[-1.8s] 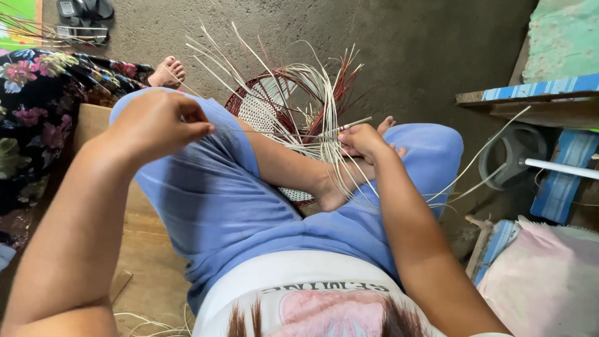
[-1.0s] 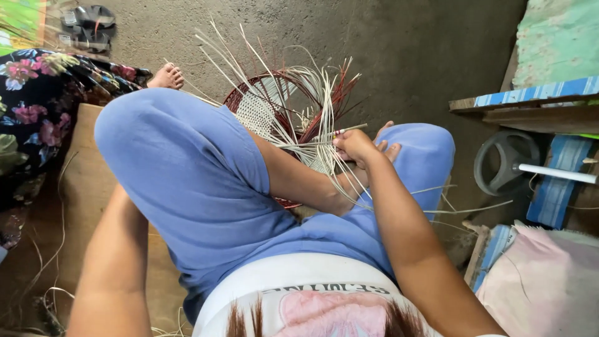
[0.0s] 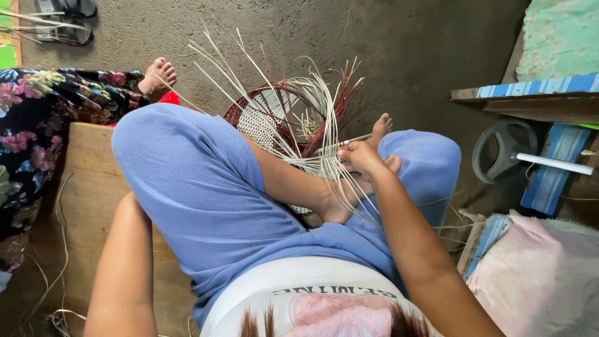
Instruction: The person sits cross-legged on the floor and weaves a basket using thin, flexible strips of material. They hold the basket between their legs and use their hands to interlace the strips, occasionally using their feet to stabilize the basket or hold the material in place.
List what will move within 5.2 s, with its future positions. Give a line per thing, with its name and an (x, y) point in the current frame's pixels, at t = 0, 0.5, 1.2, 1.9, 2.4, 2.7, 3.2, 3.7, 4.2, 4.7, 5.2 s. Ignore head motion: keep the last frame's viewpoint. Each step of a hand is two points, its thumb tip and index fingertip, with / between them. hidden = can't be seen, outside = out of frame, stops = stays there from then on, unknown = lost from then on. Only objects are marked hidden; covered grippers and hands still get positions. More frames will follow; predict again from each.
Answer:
red and white woven basket with loose strips: (283, 126) (291, 136) stops
left hand: (114, 165)/(120, 161) (250, 154)/(253, 131) (329, 172)/(322, 163) (330, 172)/(327, 164) (333, 171)/(328, 165) (332, 170)/(328, 164) (330, 170)/(327, 164) (330, 172)/(326, 165) (336, 171)/(328, 164) (333, 171)/(327, 165) (330, 171)/(328, 165)
right hand: (339, 151)/(339, 150) (351, 159)/(356, 162) (339, 175)/(343, 176) (335, 155)/(331, 155) (340, 131)/(339, 128) (339, 150)/(342, 155) (340, 145)/(353, 142) (337, 150)/(339, 154) (333, 188)/(339, 182) (333, 179)/(338, 171) (339, 154)/(337, 155)

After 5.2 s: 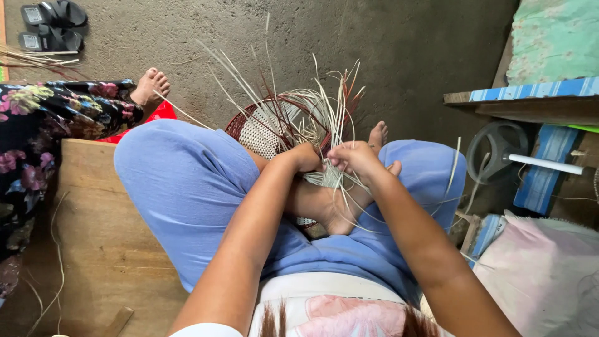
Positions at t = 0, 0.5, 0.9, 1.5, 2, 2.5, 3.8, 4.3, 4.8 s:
right hand: (331, 152)/(329, 153) (330, 145)/(333, 147) (333, 140)/(336, 143) (325, 160)/(330, 159) (326, 162)/(327, 158) (331, 142)/(328, 144) (330, 155)/(334, 146) (328, 139)/(325, 140) (327, 143)/(338, 147)

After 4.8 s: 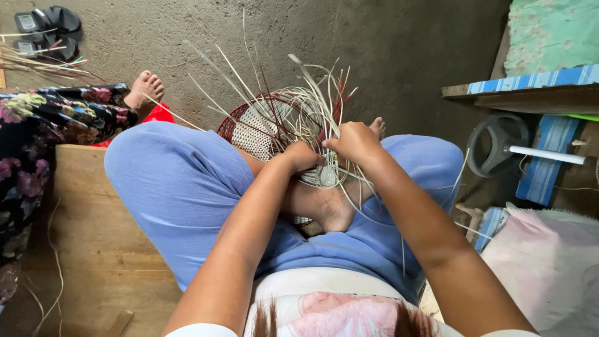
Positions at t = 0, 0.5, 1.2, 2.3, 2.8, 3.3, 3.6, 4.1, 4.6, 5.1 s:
left hand: (326, 164)/(315, 161) (303, 156)/(297, 142) (325, 151)/(325, 148) (326, 156)/(322, 155) (324, 152)/(320, 151) (325, 148)/(323, 149) (325, 148)/(321, 149) (329, 153)/(328, 147) (324, 160)/(324, 150) (328, 157)/(325, 152)
right hand: (326, 141)/(338, 145) (325, 150)/(332, 146) (327, 184)/(329, 179) (334, 137)/(333, 145) (334, 140)/(339, 142) (333, 137)/(342, 137) (332, 135)/(341, 136) (328, 180)/(331, 169) (332, 173)/(342, 173) (345, 95)/(346, 93)

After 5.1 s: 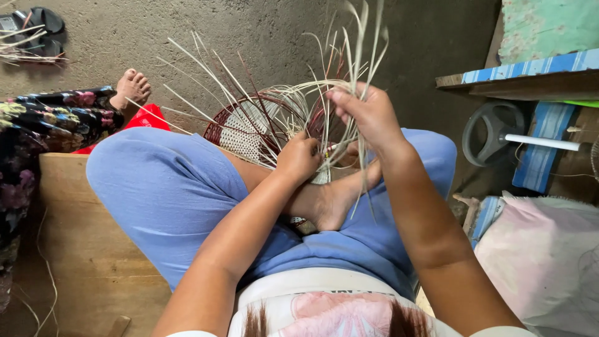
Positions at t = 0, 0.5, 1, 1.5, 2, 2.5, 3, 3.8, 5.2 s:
red and white woven basket with loose strips: (262, 131) (263, 134) (261, 133) (263, 132) (260, 135) (261, 137) (270, 142) (265, 131) (265, 128)
left hand: (319, 157)/(316, 151) (317, 154)/(317, 150) (321, 152)/(320, 146) (319, 157)/(316, 149) (319, 158)/(312, 155) (320, 151)/(314, 152) (328, 60)/(328, 61) (367, 213)/(371, 212) (316, 33)/(320, 35)
right hand: (332, 94)/(333, 91) (325, 141)/(334, 135) (317, 179)/(322, 174) (331, 170)/(338, 161) (327, 118)/(327, 121) (327, 143)/(332, 143) (332, 185)/(325, 180) (439, 98)/(516, 61) (294, 108)/(297, 113)

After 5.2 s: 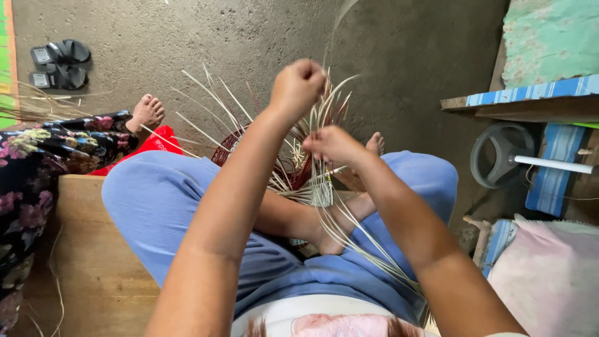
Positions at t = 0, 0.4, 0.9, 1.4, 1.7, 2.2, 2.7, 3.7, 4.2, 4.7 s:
red and white woven basket with loose strips: (276, 164) (270, 156) (267, 155) (269, 154) (268, 154) (268, 151) (267, 153) (270, 150) (269, 155) (265, 156)
left hand: (325, 80)/(328, 81) (315, 184)/(330, 171) (324, 196)/(325, 191) (324, 196)/(327, 184) (323, 197)/(326, 183) (324, 196)/(328, 179) (328, 197)/(329, 179) (327, 190)/(326, 185) (332, 166)/(331, 167) (320, 179)/(312, 175)
right hand: (304, 145)/(307, 149) (320, 15)/(314, 14) (335, 193)/(338, 182) (344, 176)/(347, 170) (343, 175)/(346, 170) (338, 174)/(342, 173) (439, 125)/(445, 120) (332, 179)/(329, 175) (332, 175)/(326, 178) (328, 178)/(326, 179)

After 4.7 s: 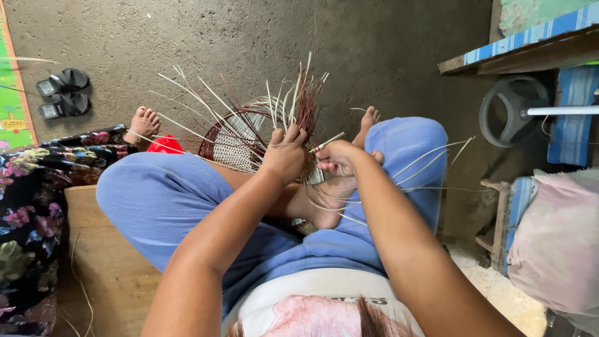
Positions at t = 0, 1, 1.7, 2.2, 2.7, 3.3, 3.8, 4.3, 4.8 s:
left hand: (308, 156)/(300, 154) (298, 164)/(299, 163) (307, 164)/(304, 161) (307, 172)/(301, 165) (303, 168)/(299, 165) (336, 125)/(327, 133) (399, 74)/(411, 73) (318, 156)/(320, 151) (312, 162)/(306, 159)
right hand: (319, 156)/(317, 158) (314, 165)/(312, 163) (316, 163)/(313, 162) (314, 166)/(309, 159) (311, 167)/(309, 162) (314, 158)/(314, 156) (319, 142)/(321, 157) (329, 155)/(350, 123) (326, 159)/(327, 159)

